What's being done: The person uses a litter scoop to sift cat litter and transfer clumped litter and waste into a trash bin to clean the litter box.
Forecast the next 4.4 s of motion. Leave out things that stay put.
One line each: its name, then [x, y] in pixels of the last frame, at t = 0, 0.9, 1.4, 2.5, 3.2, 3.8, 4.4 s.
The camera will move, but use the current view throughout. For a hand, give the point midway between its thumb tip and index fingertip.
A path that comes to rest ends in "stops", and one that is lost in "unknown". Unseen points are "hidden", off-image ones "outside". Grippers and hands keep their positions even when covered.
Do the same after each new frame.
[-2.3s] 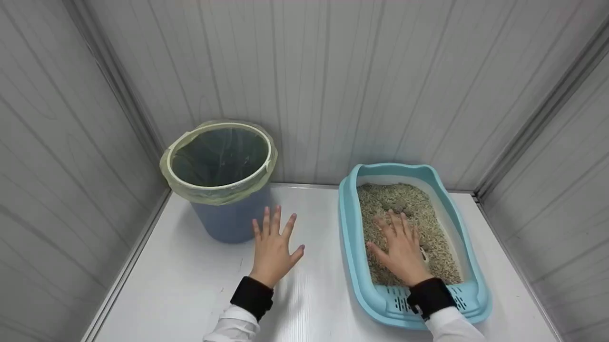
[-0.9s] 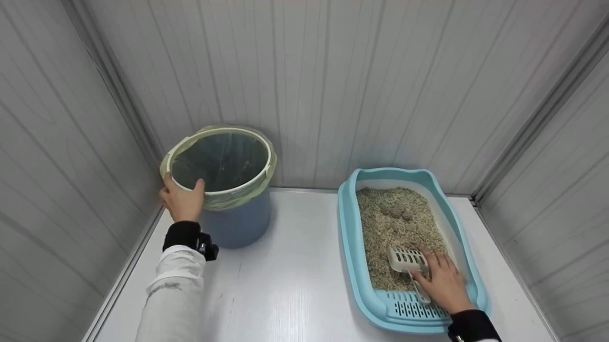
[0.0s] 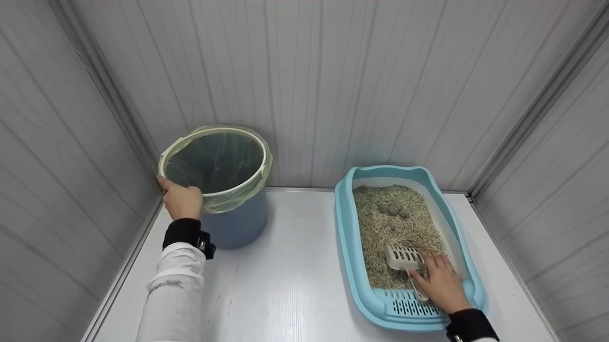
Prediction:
blue trash bin with bag liner: [220, 187] [228, 194] [234, 202] [251, 223] [260, 231] stops
left hand: [168, 180] [170, 187] [174, 195] [185, 216] [193, 224] [193, 220] [217, 257]
right hand: [412, 258] [413, 258] [411, 259] [406, 266] [405, 268] [403, 270] [409, 274]

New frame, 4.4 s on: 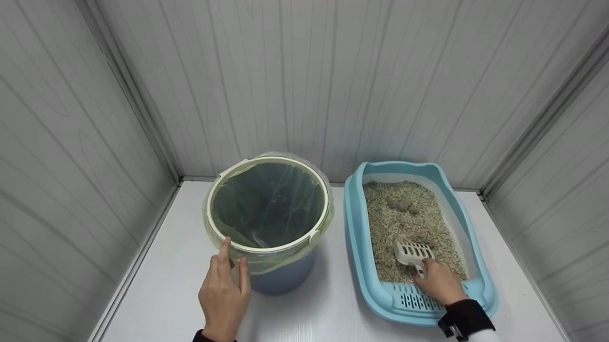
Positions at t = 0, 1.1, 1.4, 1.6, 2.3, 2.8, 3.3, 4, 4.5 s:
white slotted litter scoop: [416, 257] [433, 245] [440, 247] [445, 249] [448, 261] [434, 254] [418, 247] hidden hidden
left hand: [231, 246] [205, 210] [202, 197] [207, 194] [210, 201] stops
right hand: [417, 269] [454, 258] [466, 253] [471, 251] [471, 254] [445, 263] [426, 261] unknown

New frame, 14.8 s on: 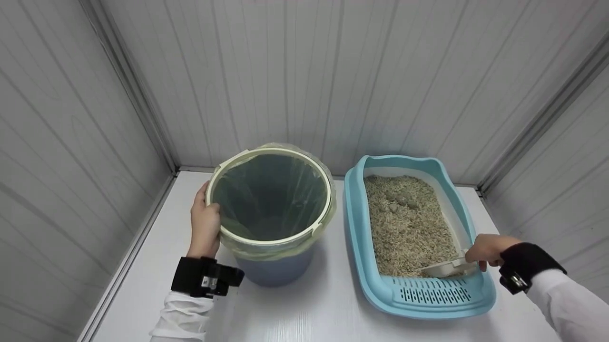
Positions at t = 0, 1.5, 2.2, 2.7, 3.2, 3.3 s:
white slotted litter scoop: [447, 268] [406, 223] [402, 215] [403, 214] [403, 208] [405, 205]
right hand: [472, 265] [418, 236] [404, 229] [400, 231] [405, 230] [406, 228]

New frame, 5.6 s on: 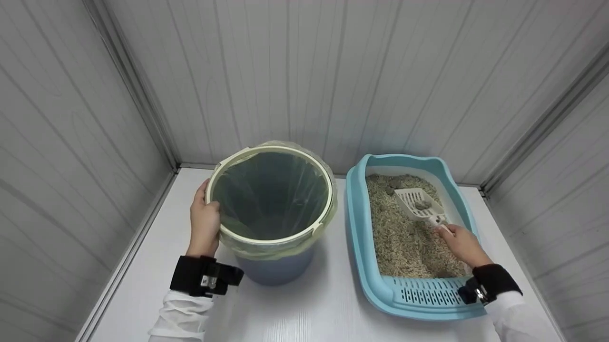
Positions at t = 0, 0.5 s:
white slotted litter scoop: [421, 207] [426, 188]
gray litter clump: [422, 204] [424, 185]
right hand: [436, 227] [445, 209]

